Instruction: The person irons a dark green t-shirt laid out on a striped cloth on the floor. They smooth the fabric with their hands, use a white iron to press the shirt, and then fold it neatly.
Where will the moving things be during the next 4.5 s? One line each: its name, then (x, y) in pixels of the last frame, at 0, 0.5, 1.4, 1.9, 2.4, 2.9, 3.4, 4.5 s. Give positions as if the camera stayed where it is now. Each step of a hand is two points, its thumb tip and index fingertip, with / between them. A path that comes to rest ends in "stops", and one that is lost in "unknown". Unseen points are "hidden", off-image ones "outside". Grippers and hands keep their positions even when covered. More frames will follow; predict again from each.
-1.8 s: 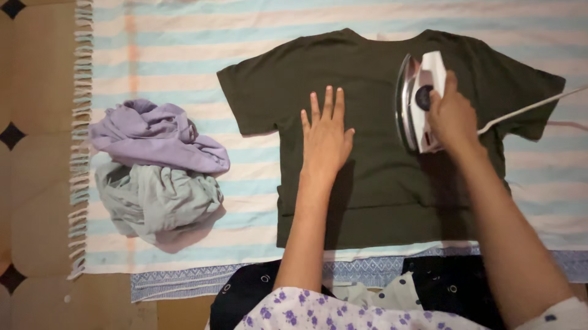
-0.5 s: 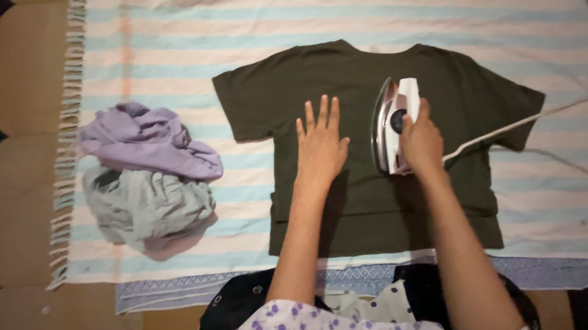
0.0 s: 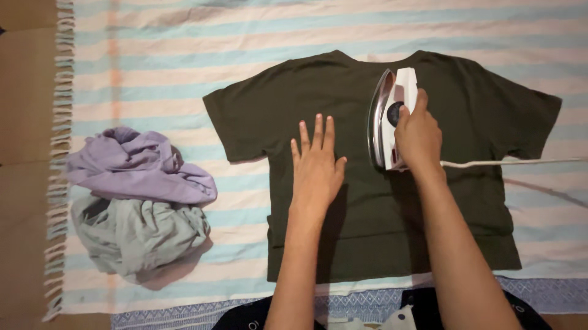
white electric iron: (393, 118) (384, 147) (383, 129) (381, 123) (380, 122) (372, 134) (373, 112) (357, 117)
right hand: (403, 109)/(422, 90) (394, 142)/(406, 120) (393, 121)/(408, 98) (392, 116)/(407, 93) (390, 113)/(406, 90) (382, 125)/(395, 104) (382, 102)/(397, 79) (366, 108)/(380, 85)

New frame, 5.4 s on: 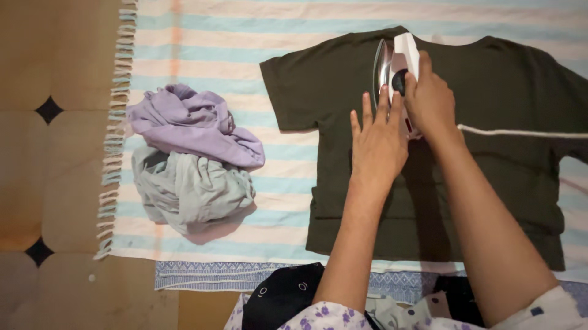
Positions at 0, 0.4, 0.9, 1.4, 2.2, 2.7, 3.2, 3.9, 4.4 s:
white electric iron: (399, 85) (405, 101) (400, 91) (398, 94) (383, 76) (379, 111) (376, 78) (376, 112) (372, 81)
left hand: (399, 131)/(394, 91) (396, 132)/(392, 90) (393, 131)/(393, 90) (395, 131)/(395, 88) (385, 130)/(387, 79) (387, 114)/(383, 77) (384, 126)/(385, 74) (381, 106)/(364, 71) (373, 124)/(378, 75)
right hand: (408, 75)/(425, 53) (414, 92)/(434, 70) (410, 81)/(430, 59) (407, 85)/(425, 61) (392, 65)/(406, 42) (386, 105)/(397, 81) (382, 73)/(398, 51) (381, 106)/(395, 82) (376, 76)/(397, 57)

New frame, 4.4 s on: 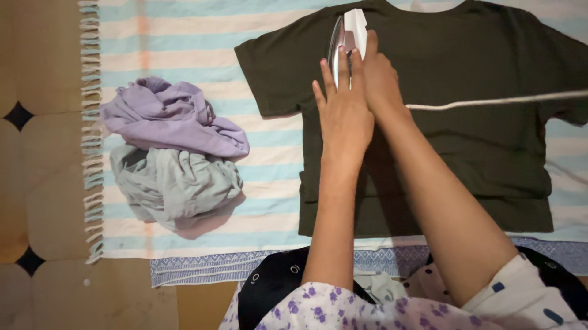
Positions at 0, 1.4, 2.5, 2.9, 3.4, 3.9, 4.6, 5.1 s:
white electric iron: (351, 60) (354, 93) (377, 83) (378, 85) (371, 66) (384, 102) (391, 62) (398, 93)
right hand: (354, 54)/(374, 33) (349, 91)/(367, 64) (382, 77)/(398, 53) (384, 77)/(399, 53) (378, 54)/(394, 30) (390, 94)/(408, 73) (399, 50)/(420, 28) (407, 83)/(425, 63)

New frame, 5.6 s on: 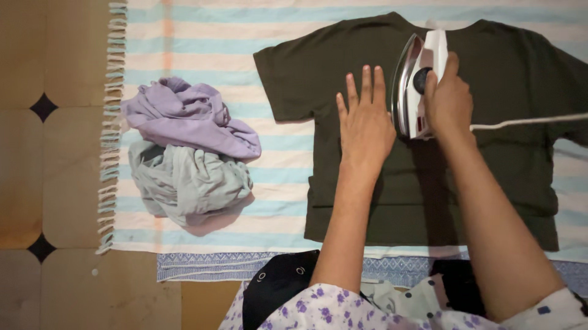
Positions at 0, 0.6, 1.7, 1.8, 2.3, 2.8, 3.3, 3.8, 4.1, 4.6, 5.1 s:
white electric iron: (420, 85) (425, 112) (435, 114) (435, 109) (441, 85) (440, 117) (453, 91) (453, 116) (459, 99) (457, 100) (460, 109)
right hand: (432, 73)/(453, 54) (434, 104)/(455, 83) (447, 106)/(466, 87) (448, 99)/(467, 82) (454, 73)/(475, 53) (454, 108)/(474, 91) (466, 80)/(489, 61) (465, 107)/(486, 88) (473, 90)/(494, 71) (469, 91)/(491, 71) (470, 100)/(492, 82)

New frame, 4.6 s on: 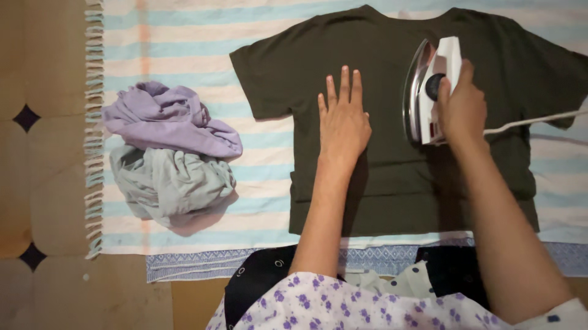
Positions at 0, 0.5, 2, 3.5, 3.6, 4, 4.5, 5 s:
white electric iron: (433, 91) (437, 98) (521, 90) hidden outside stops
left hand: (364, 115)/(354, 71) (365, 115)/(355, 71) (366, 119)/(359, 76) (359, 132)/(355, 91) (358, 132)/(353, 92) (359, 133)/(349, 98) (357, 133)/(346, 102) (356, 135)/(345, 103)
right hand: (445, 81)/(466, 60) (447, 90)/(467, 70) (527, 82)/(552, 64) unknown

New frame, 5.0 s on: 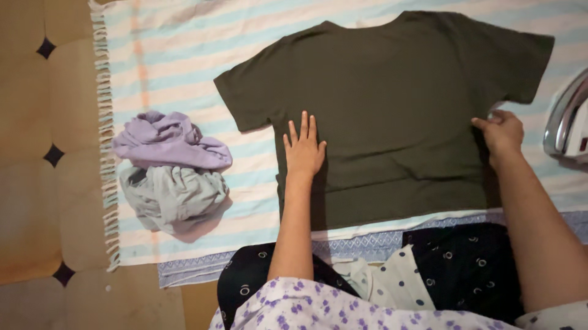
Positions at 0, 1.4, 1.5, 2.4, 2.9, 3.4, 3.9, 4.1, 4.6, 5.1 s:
dark green t-shirt: (381, 119) (341, 138) (342, 137) (342, 119) (369, 94) (357, 106) (368, 91) (381, 84) (378, 107) (365, 116)
left hand: (324, 143)/(310, 116) (338, 119)/(324, 110) (325, 112)/(317, 109) (302, 105)/(296, 96) (276, 114)/(277, 106) (296, 111)/(307, 108) (263, 99)/(274, 89) (257, 100)/(269, 81) (301, 102)/(297, 91) (297, 134)/(278, 93)
right hand: (474, 124)/(495, 114) (352, 173)/(345, 146) (368, 171)/(357, 141) (507, 81)/(486, 80) (512, 98)/(505, 90) (455, 132)/(444, 131) (518, 77)/(494, 68) (570, 42)/(545, 26) (496, 94)/(482, 82) (477, 136)/(478, 108)

